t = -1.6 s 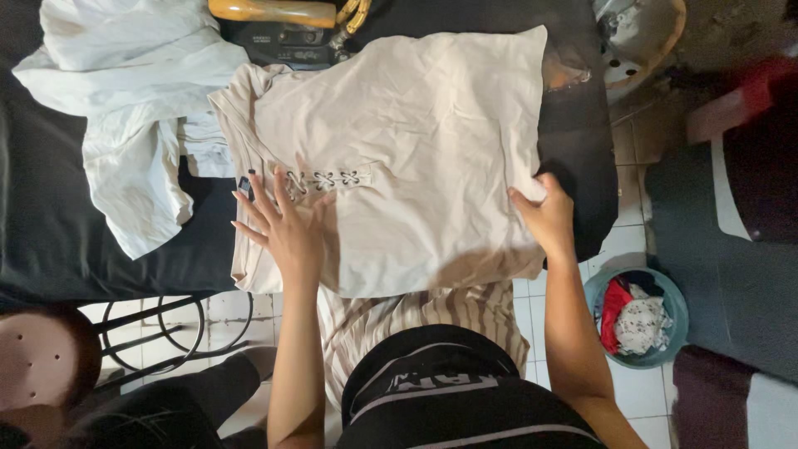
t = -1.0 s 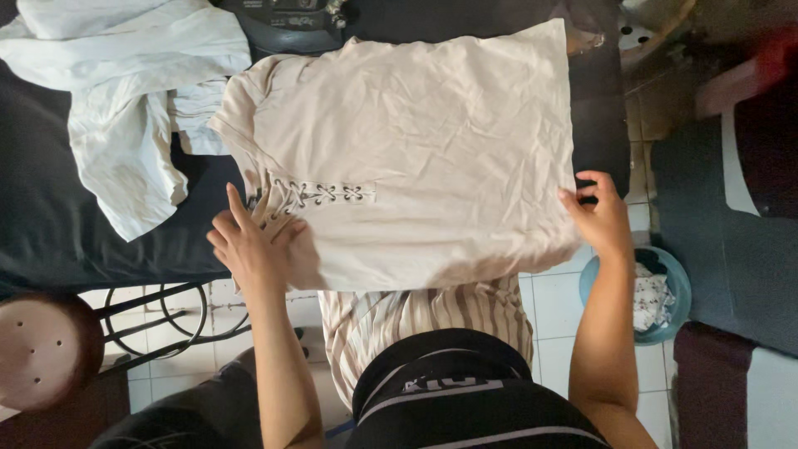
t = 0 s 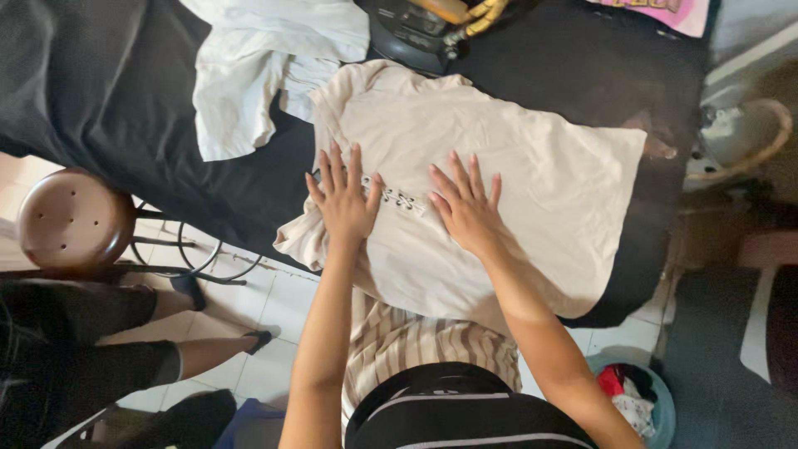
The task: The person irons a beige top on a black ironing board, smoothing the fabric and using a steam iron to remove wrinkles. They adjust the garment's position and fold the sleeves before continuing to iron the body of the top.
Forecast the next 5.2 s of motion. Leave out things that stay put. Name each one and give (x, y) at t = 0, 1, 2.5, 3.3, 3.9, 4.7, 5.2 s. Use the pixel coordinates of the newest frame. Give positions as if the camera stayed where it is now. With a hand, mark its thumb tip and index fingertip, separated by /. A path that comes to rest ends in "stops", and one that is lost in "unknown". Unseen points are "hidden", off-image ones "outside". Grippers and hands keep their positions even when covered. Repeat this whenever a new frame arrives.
left hand: (377, 178)/(354, 146) (382, 90)/(383, 66) (322, 183)/(310, 182) (308, 210)/(304, 213) (335, 208)/(321, 184) (351, 197)/(326, 170) (349, 198)/(317, 163)
right hand: (437, 199)/(440, 164) (459, 100)/(472, 95) (358, 207)/(353, 164) (328, 212)/(330, 167) (342, 197)/(340, 160) (327, 108)/(318, 83) (324, 113)/(313, 102)

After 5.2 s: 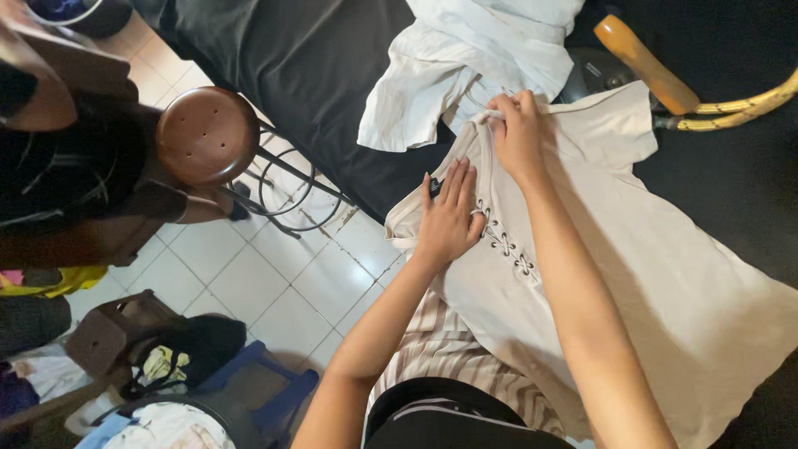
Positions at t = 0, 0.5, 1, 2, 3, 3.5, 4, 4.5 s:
beige lace-up top: (586, 268) (591, 280) (605, 268) (588, 274) (599, 279) (601, 279) (592, 272) (603, 279)
left hand: (480, 214)/(468, 168) (481, 218)/(463, 169) (503, 196)/(487, 150) (544, 137)/(563, 107) (621, 234)/(635, 199) (622, 232)/(637, 198) (619, 228)/(634, 194) (616, 221)/(631, 183)
right hand: (494, 124)/(492, 111) (482, 140)/(493, 118) (553, 214)/(561, 184) (596, 198)/(625, 171) outside outside (755, 400)/(755, 417) (690, 317)/(737, 307)

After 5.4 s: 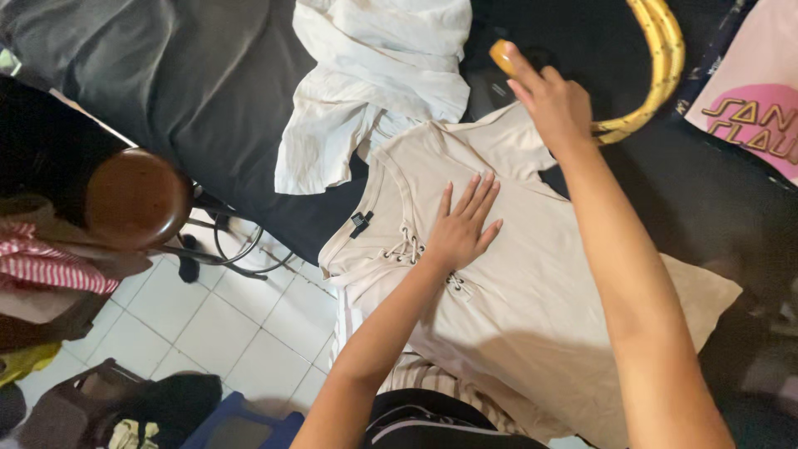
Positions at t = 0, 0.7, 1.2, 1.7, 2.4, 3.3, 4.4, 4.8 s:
black steam iron with orange handle and yellow hose: (517, 87) (633, 204) (506, 262) (479, 257) (478, 242) (505, 257) (481, 233) (439, 180)
left hand: (500, 224)/(496, 183) (496, 221)/(490, 181) (411, 234)/(403, 194) (400, 256)/(385, 219) (425, 249)/(412, 214) (416, 246)/(399, 208) stops
right hand: (516, 88)/(514, 50) (654, 197)/(670, 154) (517, 257)/(502, 215) (472, 260)/(481, 217) (485, 241)/(482, 208) (496, 244)/(515, 215) (481, 221)/(488, 195) (439, 169)/(449, 142)

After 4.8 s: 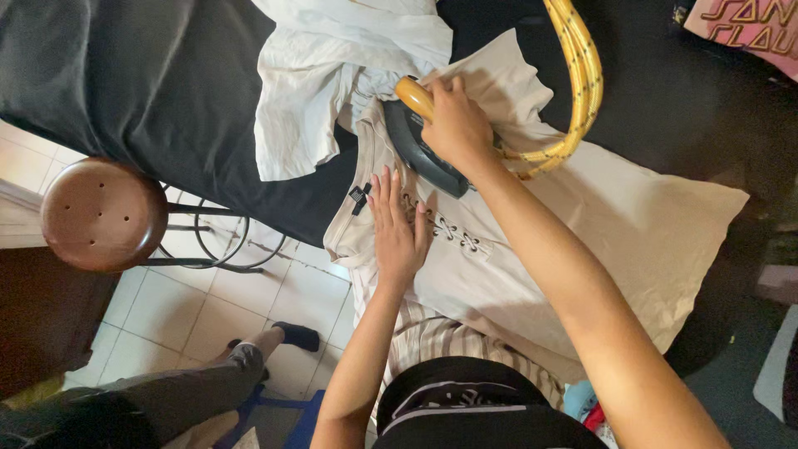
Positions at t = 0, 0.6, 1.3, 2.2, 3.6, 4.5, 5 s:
black steam iron with orange handle and yellow hose: (426, 135) (571, 252) (629, 257) (602, 179) (665, 220) (599, 186) (720, 301)
left hand: (422, 206)/(393, 175) (429, 220)/(427, 183) (472, 198)/(471, 160) (475, 194)/(464, 159) (462, 202)/(458, 161) (452, 194)/(448, 160) (451, 193)/(446, 163)
right hand: (429, 124)/(433, 91) (579, 242)/(578, 213) (637, 260)/(635, 230) (607, 164)/(619, 139) (664, 202)/(680, 182) (592, 171)/(606, 148) (718, 295)/(738, 275)

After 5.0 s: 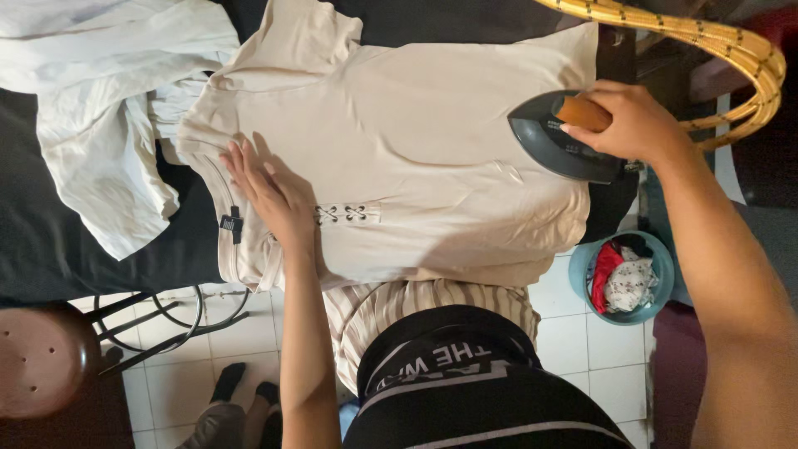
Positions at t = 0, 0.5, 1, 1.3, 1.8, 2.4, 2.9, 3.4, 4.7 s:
black steam iron with orange handle and yellow hose: (571, 132) (438, 172) (556, 185) (584, 174) (532, 121) (561, 77) (532, 128) (515, 102) hidden
left hand: (270, 169)/(245, 142) (270, 162)/(244, 137) (281, 168)/(246, 143) (289, 163)/(257, 143) (292, 165)/(265, 142) (289, 169)/(267, 146) (287, 166)/(263, 144) (288, 167)/(265, 145) (288, 172)/(266, 151)
right hand: (565, 127)/(575, 98) (429, 185)/(414, 166) (553, 199)/(551, 170) (577, 183)/(581, 160) (524, 119)/(530, 86) (559, 68)/(571, 43) (527, 143)/(521, 114) (509, 107)/(505, 72) unknown

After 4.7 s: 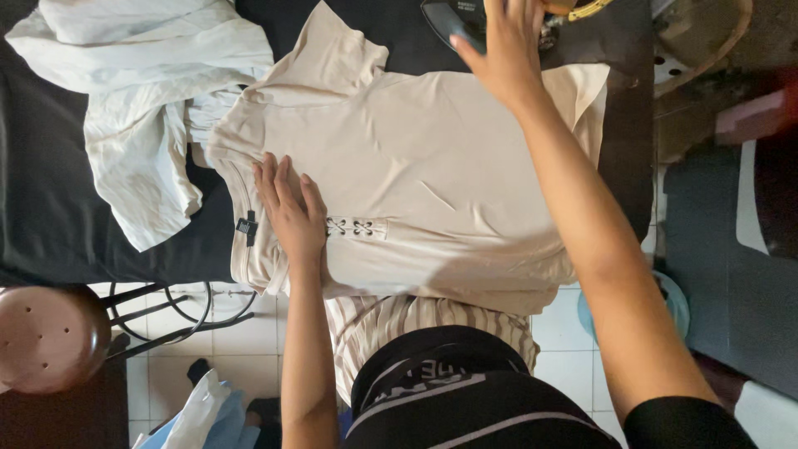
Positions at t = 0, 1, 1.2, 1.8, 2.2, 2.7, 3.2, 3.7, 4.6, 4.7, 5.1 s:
beige lace-up top: (411, 187) (457, 179) (472, 189) (417, 186) (415, 163) (546, 185) (462, 196) (438, 147) (420, 188) (421, 183) (419, 198)
left hand: (304, 181)/(285, 160) (377, 234)/(372, 203) (428, 239)/(418, 203) (303, 210)/(303, 185) (404, 199)/(391, 125) (371, 175)/(369, 163) (188, 97)/(191, 92) (281, 199)/(251, 189) (282, 200)/(248, 197) (276, 198)/(257, 204) (261, 225)/(247, 228)

